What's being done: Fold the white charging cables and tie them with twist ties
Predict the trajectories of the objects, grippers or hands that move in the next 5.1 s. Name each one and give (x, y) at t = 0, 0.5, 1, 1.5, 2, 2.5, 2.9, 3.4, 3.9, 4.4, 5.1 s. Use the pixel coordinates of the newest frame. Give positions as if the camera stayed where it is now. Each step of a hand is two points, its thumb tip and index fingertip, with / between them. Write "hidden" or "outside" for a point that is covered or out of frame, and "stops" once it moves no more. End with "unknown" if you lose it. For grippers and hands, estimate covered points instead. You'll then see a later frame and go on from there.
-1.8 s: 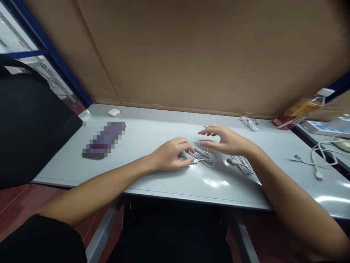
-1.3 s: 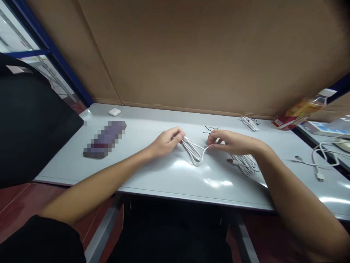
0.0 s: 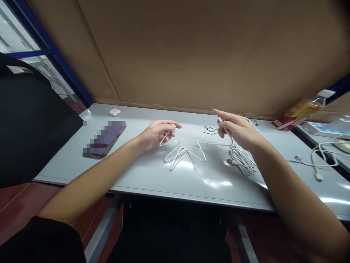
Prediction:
white charging cable: (184, 154) (187, 153) (188, 150) (187, 144) (187, 146) (188, 146) (187, 135) (187, 134) (187, 135) (185, 141) (187, 145)
left hand: (177, 127)/(180, 128) (191, 147)/(190, 142) (192, 150)/(193, 149) (179, 133)/(179, 130) (182, 139)/(182, 135) (183, 135)/(182, 130) (150, 107)/(154, 106) (147, 111)/(150, 106) (158, 119)/(161, 118) (181, 141)/(185, 136) (185, 145)/(187, 141)
right hand: (217, 124)/(212, 110) (191, 144)/(191, 141) (192, 147)/(192, 147) (201, 137)/(201, 130) (196, 145)/(205, 147) (198, 135)/(202, 137) (223, 119)/(220, 123) (230, 120)/(226, 121) (220, 134)/(218, 133) (193, 142)/(193, 144) (186, 150)/(186, 142)

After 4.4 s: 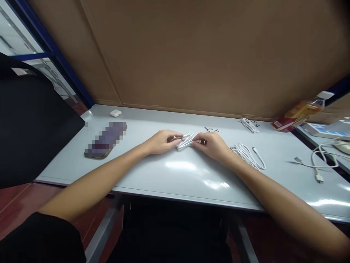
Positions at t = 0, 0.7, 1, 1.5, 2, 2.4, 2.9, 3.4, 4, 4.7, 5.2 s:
white charging cable: (185, 142) (186, 146) (187, 147) (188, 151) (188, 152) (190, 153) (192, 155) (186, 138) (184, 132) (193, 142) (191, 141)
black twist tie: (210, 134) (210, 134) (210, 134) (210, 134) (210, 134) (210, 134) (210, 134) (210, 134) (183, 134) hidden hidden
left hand: (181, 142)/(185, 137) (185, 146)/(187, 142) (184, 144)/(190, 143) (189, 161)/(192, 152) (184, 154)/(180, 155) (189, 157)/(182, 155) (190, 158)/(184, 157) (185, 141)/(177, 147) (187, 132)/(176, 143) (191, 140)/(181, 154) (189, 136)/(183, 153)
right hand: (193, 143)/(193, 145) (186, 151)/(186, 142) (185, 152)/(192, 148) (191, 153)/(188, 155) (189, 155)/(195, 156) (191, 155)/(199, 159) (194, 160)/(204, 165) (219, 135)/(219, 136) (188, 139)/(191, 145) (188, 152)/(187, 143) (189, 145)/(188, 148)

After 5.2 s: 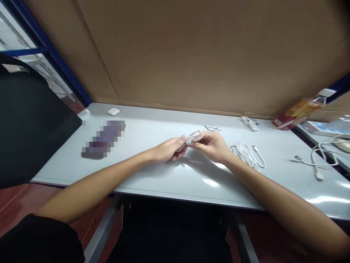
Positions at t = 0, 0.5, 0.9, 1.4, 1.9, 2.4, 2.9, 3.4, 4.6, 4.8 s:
white charging cable: (191, 140) (190, 135) (187, 135) (176, 158) (188, 139) (186, 144) (185, 142) (173, 127) stops
white charging cable: (241, 155) (241, 155) (241, 155) (241, 155) (241, 155) (241, 155) (241, 155) (241, 155) (205, 153) (205, 155)
black twist tie: hidden (186, 138) (189, 134) (177, 153) (187, 138) (186, 145) (185, 142) (173, 126) stops
left hand: (188, 135)/(183, 152) (188, 134)/(182, 140) (190, 142)/(187, 133) (189, 138)/(181, 142) (188, 143)/(184, 155) (186, 150)/(183, 144) (186, 153)/(186, 148) (175, 135)/(175, 125) (194, 163)/(195, 160) (196, 164)/(200, 158)
right hand: (188, 144)/(188, 147) (188, 139)/(188, 142) (191, 137)/(190, 141) (184, 153)/(181, 159) (191, 139)/(191, 143) (188, 145)/(187, 150) (210, 132)/(207, 135) (231, 154)/(220, 137) (204, 138)/(196, 141) (204, 149)/(196, 144)

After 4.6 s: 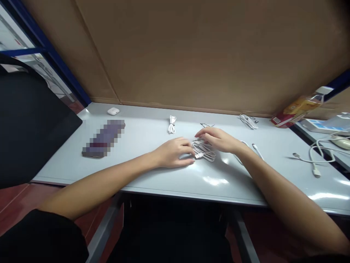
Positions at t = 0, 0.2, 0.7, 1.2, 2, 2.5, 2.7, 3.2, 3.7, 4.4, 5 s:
white charging cable: (203, 150) (204, 152) (194, 153) (192, 149) (190, 149) (189, 149) (191, 148) (196, 147) (196, 147) (183, 143) (186, 146)
left hand: (193, 161)/(195, 158) (196, 162)/(199, 156) (191, 156)/(193, 153) (182, 138)/(185, 129) (188, 146)/(188, 139) (186, 143)/(190, 140) (171, 124)/(175, 117) (154, 122)/(161, 116) (162, 125)/(166, 120) (187, 150)/(188, 145) (188, 151)/(190, 146)
right hand: (203, 136)/(195, 139) (203, 147)/(195, 142) (202, 151)/(202, 150) (197, 142)/(196, 142) (190, 147)/(192, 143) (191, 147)/(196, 146) (208, 133)/(207, 129) (214, 138)/(206, 132) (214, 145)/(207, 139) (188, 143)/(193, 145) (191, 150)/(194, 150)

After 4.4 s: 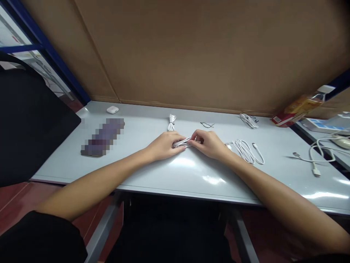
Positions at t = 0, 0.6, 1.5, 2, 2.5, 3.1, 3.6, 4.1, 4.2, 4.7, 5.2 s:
white charging cable: (183, 142) (185, 145) (184, 135) (183, 134) (182, 132) (184, 133) (184, 134) (185, 138) (184, 138) (184, 136) (187, 135)
black twist tie: (207, 125) (207, 125) (205, 125) (205, 126) (210, 114) (178, 135) (179, 133) (180, 136) (181, 136) (185, 137) (187, 136)
left hand: (187, 149)/(188, 145) (188, 150)/(190, 145) (182, 141)/(178, 145) (182, 137)/(177, 143) (181, 139)/(175, 142) (186, 140)/(180, 143) (188, 138)/(182, 143) (186, 142)/(182, 135) (187, 141)/(180, 131) (186, 139)/(184, 136) (186, 138)/(191, 132)
right hand: (188, 142)/(193, 144) (191, 149)/(193, 149) (210, 128)/(210, 129) (205, 129)/(204, 126) (210, 115)/(211, 120) (182, 136)/(181, 138) (186, 137)/(189, 130) (186, 145)/(184, 139) (186, 142)/(185, 139) (189, 135)/(190, 139) (190, 134)/(192, 138)

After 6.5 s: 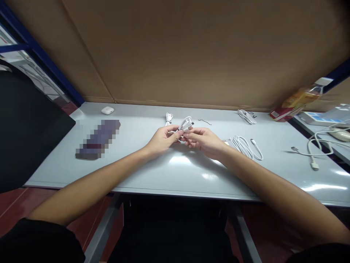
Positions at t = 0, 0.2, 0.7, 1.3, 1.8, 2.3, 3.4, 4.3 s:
white charging cable: (183, 128) (182, 128) (178, 136) (176, 137) (182, 134) (182, 136) (178, 122) (179, 121)
white charging cable: (244, 148) (244, 148) (244, 148) (244, 148) (244, 148) (244, 148) (244, 148) (197, 149)
black twist tie: (181, 131) (181, 131) (181, 137) (182, 135) (182, 134) (183, 135) hidden (179, 121)
left hand: (188, 132)/(188, 133) (186, 135)/(181, 123) (184, 144)/(184, 138) (183, 132)/(179, 145) (184, 137)/(176, 150) (184, 145)/(185, 140) (179, 136)/(182, 126) (184, 148)/(187, 145)
right hand: (182, 135)/(183, 138) (186, 134)/(186, 142) (185, 140)/(189, 150) (186, 138)/(182, 146) (187, 137)/(188, 144) (187, 136)/(186, 140) (243, 138)/(240, 130) (202, 136)/(201, 131)

